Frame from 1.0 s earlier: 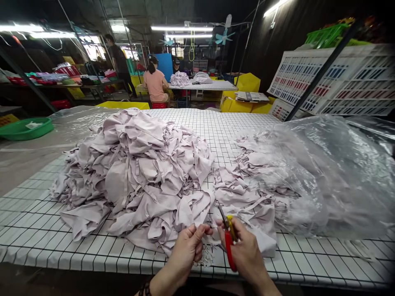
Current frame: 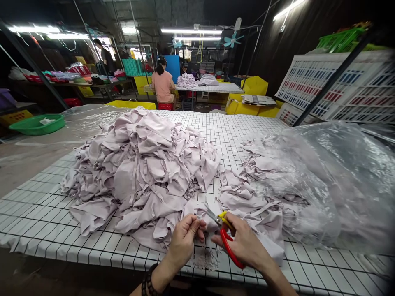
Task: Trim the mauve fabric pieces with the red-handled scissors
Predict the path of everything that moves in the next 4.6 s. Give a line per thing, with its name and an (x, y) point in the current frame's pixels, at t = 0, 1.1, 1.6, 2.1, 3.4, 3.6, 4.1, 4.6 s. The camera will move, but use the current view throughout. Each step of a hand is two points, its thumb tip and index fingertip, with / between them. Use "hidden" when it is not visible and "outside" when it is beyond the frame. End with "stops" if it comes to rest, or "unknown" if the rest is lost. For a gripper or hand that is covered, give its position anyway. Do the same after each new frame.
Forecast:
red and yellow handled scissors: (223, 228) (220, 240) (225, 236) (262, 203) (215, 209) (236, 204) (262, 226) (226, 235)
mauve fabric piece: (199, 218) (203, 221) (205, 220) (182, 201) (150, 135) stops
mauve fabric piece: hidden hidden hidden (249, 221) (214, 226) (214, 218) (193, 211) (193, 213)
left hand: (201, 220)/(205, 227) (203, 227)/(206, 236) (205, 225)/(207, 232) (185, 176)/(181, 178) (208, 224)/(206, 220) (203, 218)/(200, 216) (205, 223)/(202, 217) (220, 214)/(218, 229)
right hand: (215, 235)/(225, 231) (214, 242)/(227, 243) (217, 238)/(229, 241) (258, 205)/(259, 206) (213, 211)/(216, 210) (227, 202)/(230, 201) (246, 223)/(251, 224) (220, 243)/(220, 240)

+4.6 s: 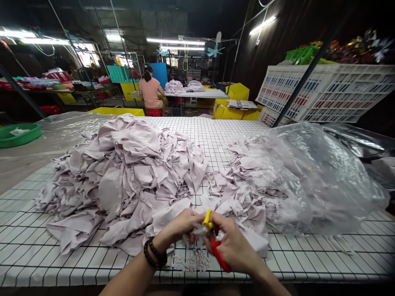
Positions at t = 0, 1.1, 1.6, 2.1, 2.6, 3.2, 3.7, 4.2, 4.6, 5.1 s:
red and yellow handled scissors: (211, 232) (222, 209) (207, 200) (219, 205) (216, 208) (216, 214) (218, 219) (221, 224) (218, 230) (213, 229)
left hand: (207, 214)/(206, 229) (194, 211)/(198, 215) (184, 214)/(192, 218) (192, 207)/(196, 211) (192, 209)/(195, 214) (193, 210)/(197, 216) (194, 211)/(198, 218) (196, 211)/(198, 218) (197, 213)/(199, 220) (198, 217)/(199, 226)
right hand: (205, 241)/(205, 238) (209, 213)/(214, 210) (200, 206)/(200, 202) (213, 210)/(213, 207) (209, 216)/(211, 213) (209, 223)/(213, 220) unknown

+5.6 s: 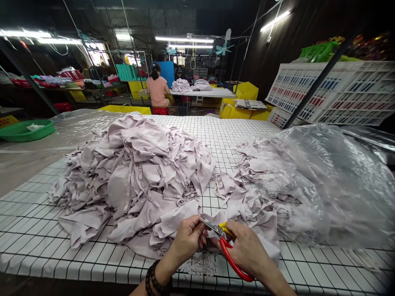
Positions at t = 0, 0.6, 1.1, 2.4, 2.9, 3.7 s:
red and yellow handled scissors: (223, 237) (232, 226) (226, 205) hidden (212, 219) (217, 233)
mauve fabric piece: (188, 222) (199, 225) (197, 218) (192, 216) (189, 213) (192, 215)
left hand: (208, 221)/(207, 232) (205, 221)/(207, 231) (177, 193)/(177, 204) (207, 232)/(209, 235) (196, 219)/(201, 225) (201, 222)/(205, 230)
right hand: (218, 238)/(228, 242) (226, 230)/(236, 234) (222, 213)/(225, 210) unknown

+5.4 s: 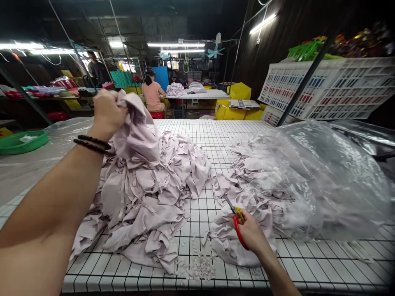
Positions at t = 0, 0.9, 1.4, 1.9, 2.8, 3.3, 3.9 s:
red and yellow handled scissors: hidden (207, 264) (207, 268) (210, 212) (220, 239) (220, 240) (233, 215)
mauve fabric piece: (137, 132) (136, 149) stops
mauve fabric piece: hidden (226, 206) (226, 206) (210, 215) (198, 218) (197, 219) (199, 224)
left hand: (132, 111)/(122, 110) (211, 214)/(216, 216) (215, 215)/(215, 221) (201, 224)/(205, 236) (203, 223)/(205, 235) (205, 225)/(205, 237) (200, 225)/(203, 237)

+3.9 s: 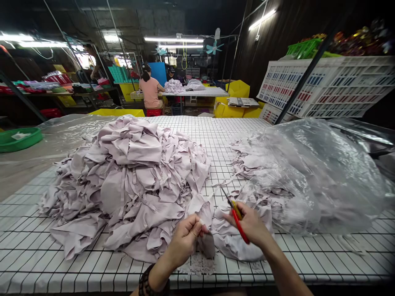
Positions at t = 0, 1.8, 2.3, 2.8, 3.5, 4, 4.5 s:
red and yellow handled scissors: (234, 211) hidden hidden (207, 218) (215, 233) (214, 234) (217, 233)
mauve fabric piece: (201, 220) hidden hidden (189, 214) (194, 222) (193, 221) (196, 225)

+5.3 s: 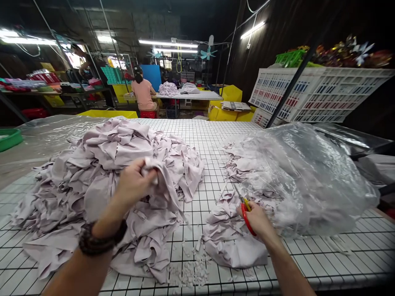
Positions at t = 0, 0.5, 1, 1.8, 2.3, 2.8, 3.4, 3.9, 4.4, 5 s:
red and yellow handled scissors: (244, 206) (236, 195) (225, 195) (210, 197) (218, 228) (208, 233) (209, 223) (216, 241) (215, 244) (215, 246)
mauve fabric piece: (164, 183) (157, 156) (170, 170) stops
mauve fabric piece: (227, 210) (221, 208) (197, 221) (190, 207) (191, 212) (190, 216) (193, 214) (193, 218) (193, 221) (192, 221)
left hand: (158, 170)/(155, 171) (168, 155)/(161, 144) (193, 202)/(191, 205) (192, 180)/(192, 180) (199, 231)/(201, 248) (196, 233)/(199, 240) (188, 222)/(197, 227) (198, 231)/(200, 240) (196, 235)/(199, 245) (195, 237)/(200, 244)
right hand: (236, 207)/(241, 211) (226, 199)/(232, 199) (220, 201)/(220, 196) (197, 198)/(204, 197) (203, 236)/(207, 237) (199, 234)/(204, 224) (198, 230)/(204, 225) (211, 255)/(220, 242) (211, 253)/(221, 248) (210, 252)/(225, 252)

